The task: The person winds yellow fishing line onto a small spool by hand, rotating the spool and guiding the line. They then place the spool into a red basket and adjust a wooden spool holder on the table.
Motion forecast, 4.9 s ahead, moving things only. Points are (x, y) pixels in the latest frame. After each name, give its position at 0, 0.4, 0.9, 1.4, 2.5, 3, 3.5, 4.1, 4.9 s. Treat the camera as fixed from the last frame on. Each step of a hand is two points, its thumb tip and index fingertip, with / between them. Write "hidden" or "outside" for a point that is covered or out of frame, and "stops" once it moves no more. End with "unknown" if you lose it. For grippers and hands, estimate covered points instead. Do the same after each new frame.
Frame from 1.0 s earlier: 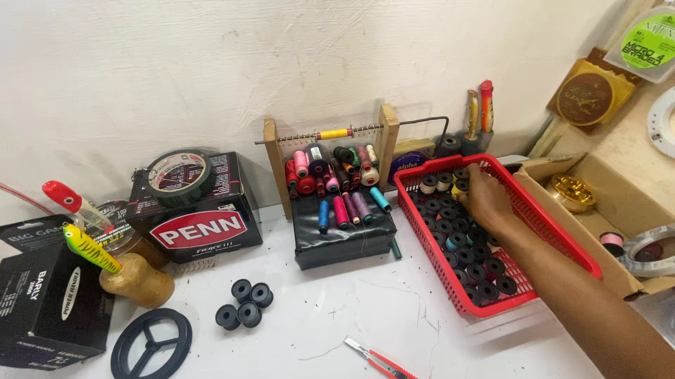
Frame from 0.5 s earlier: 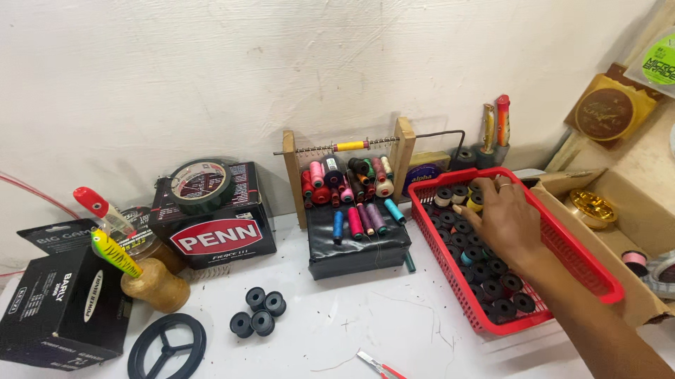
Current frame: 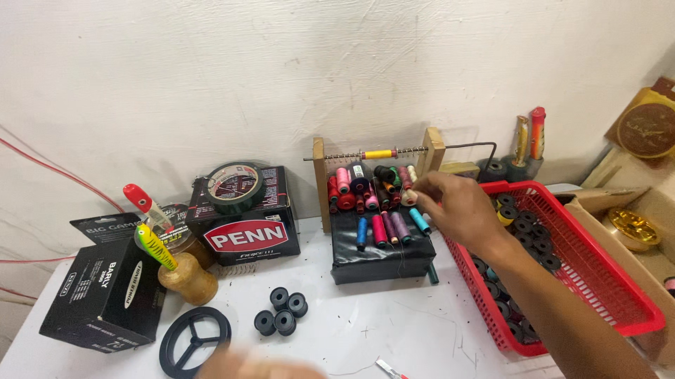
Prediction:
metal rod with bent crank end: (416, 149) (416, 149) (447, 148) stops
right hand: (412, 197)/(414, 193) (430, 146)/(430, 140) (496, 134)/(492, 131) (496, 135)/(493, 153) (495, 138)/(493, 150) (498, 140)/(489, 148) (499, 141)/(493, 149) (503, 142)/(496, 151) (522, 159)/(512, 153)

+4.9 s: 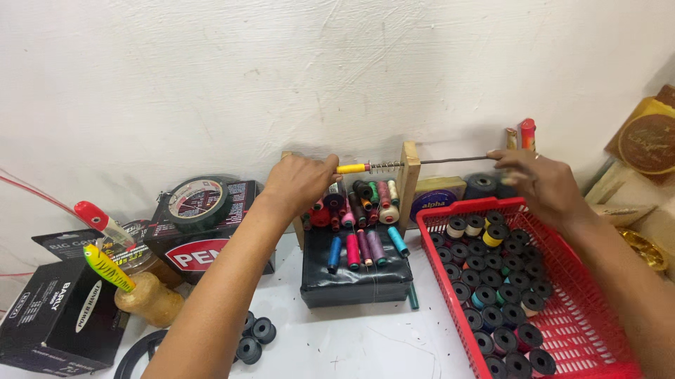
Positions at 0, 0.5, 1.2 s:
metal rod with bent crank end: (432, 161) (431, 163) (461, 157)
right hand: (505, 174)/(495, 167) (489, 104)/(487, 142) (553, 132)/(534, 146)

